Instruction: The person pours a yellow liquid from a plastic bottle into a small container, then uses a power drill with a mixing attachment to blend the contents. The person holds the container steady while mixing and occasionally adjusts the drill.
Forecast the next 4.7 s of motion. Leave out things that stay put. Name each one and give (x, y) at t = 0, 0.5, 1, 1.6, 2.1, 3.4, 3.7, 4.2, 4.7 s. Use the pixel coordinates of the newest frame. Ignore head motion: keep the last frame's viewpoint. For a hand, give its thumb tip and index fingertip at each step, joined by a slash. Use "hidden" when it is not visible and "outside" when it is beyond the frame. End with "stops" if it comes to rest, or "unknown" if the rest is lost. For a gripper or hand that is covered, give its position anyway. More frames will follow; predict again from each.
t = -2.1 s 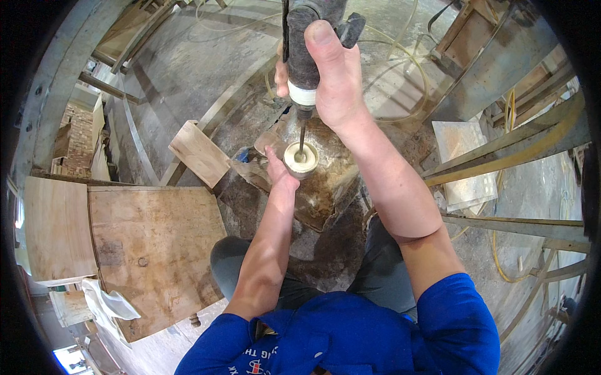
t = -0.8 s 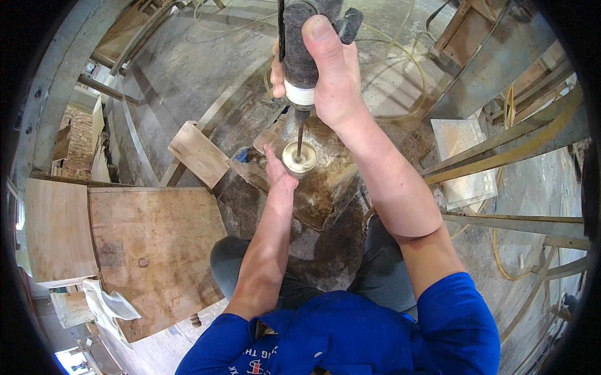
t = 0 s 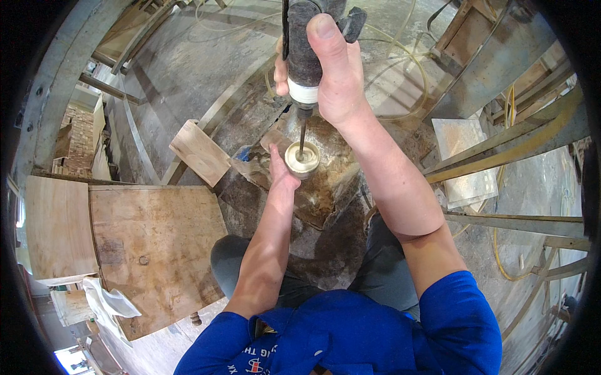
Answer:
black power drill with mixing attachment: (303, 59) (303, 61) (297, 60) (301, 58) (298, 61) (303, 60) (304, 60) (311, 56) (320, 49)
right hand: (322, 17)/(280, 49) (320, 20)/(280, 50) (317, 19)/(278, 49) (323, 14)/(282, 47) (320, 19)/(280, 50) (315, 19)/(282, 53) (322, 16)/(279, 53) (319, 16)/(292, 48) (336, 5)/(307, 41)

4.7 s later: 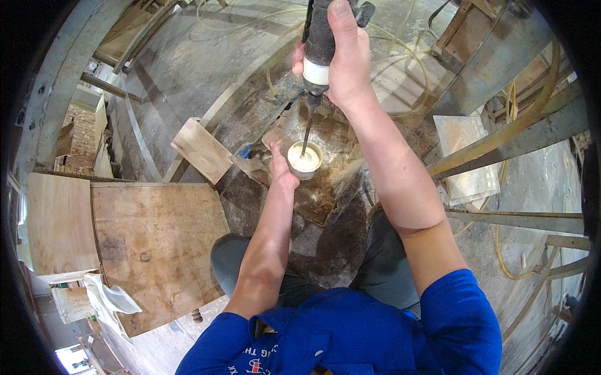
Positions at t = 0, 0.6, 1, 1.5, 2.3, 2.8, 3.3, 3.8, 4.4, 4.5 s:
right hand: (334, 1)/(306, 38) (347, 4)/(320, 36) (347, 5)/(320, 35) (346, 5)/(318, 35) stops

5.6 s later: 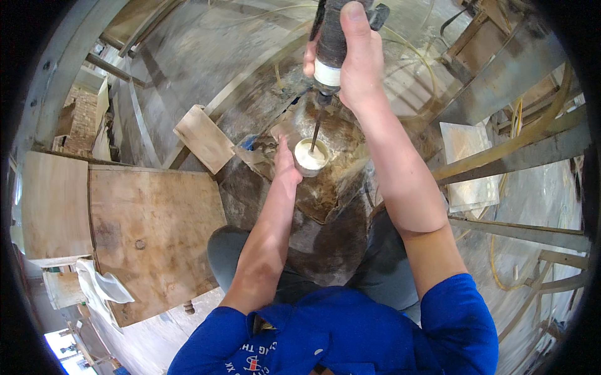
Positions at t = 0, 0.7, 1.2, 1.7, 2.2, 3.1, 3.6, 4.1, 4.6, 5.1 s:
black power drill with mixing attachment: (331, 47) (333, 48) (333, 49) (332, 51) (331, 52) (339, 51) (344, 49) (353, 44) (371, 36) (398, 40)
small clear plastic container with flap: (312, 157) (319, 157) (322, 157) (323, 154) (325, 155) (320, 154) (320, 152) (320, 151) (316, 148) (316, 144)
left hand: (282, 133)/(297, 138) (287, 132)/(296, 138) (298, 133)/(314, 138) (296, 131)/(313, 135) (297, 131)/(312, 135) (288, 132)/(306, 136) (287, 131)/(304, 136) (287, 131)/(305, 136) (282, 130)/(301, 132) (277, 127)/(294, 126)
right hand: (350, 5)/(322, 35) (376, 11)/(317, 33) (389, 12)/(304, 29) (389, 20)/(294, 37) (387, 18)/(292, 36) (399, 18)/(309, 31) (408, 19)/(315, 29) (420, 23)/(317, 14) (466, 11)/outside (487, 53)/outside

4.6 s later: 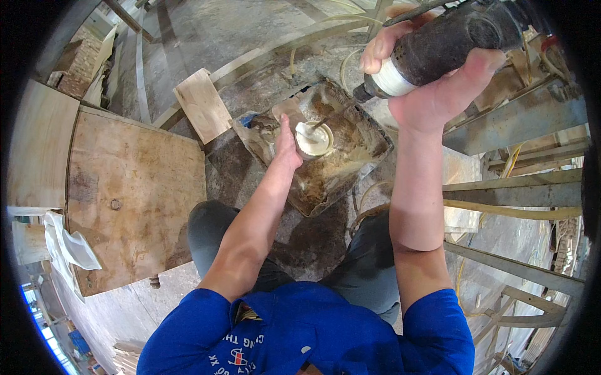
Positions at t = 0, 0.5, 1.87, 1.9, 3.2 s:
black power drill with mixing attachment: (437, 53) (458, 66) (259, 90) (258, 93) hidden
small clear plastic container with flap: (314, 140) (315, 135) (197, 157) (198, 159) (51, 301)
left hand: (284, 113)/(302, 120) (281, 109)/(297, 112) (157, 145)/(186, 128) (158, 146)/(188, 129) (24, 228)/(43, 224)
right hand: (524, 68)/(420, 5) (528, 107)/(447, 11) (262, 107)/(275, 93) (263, 110)/(274, 95) (355, 345)/(352, 330)

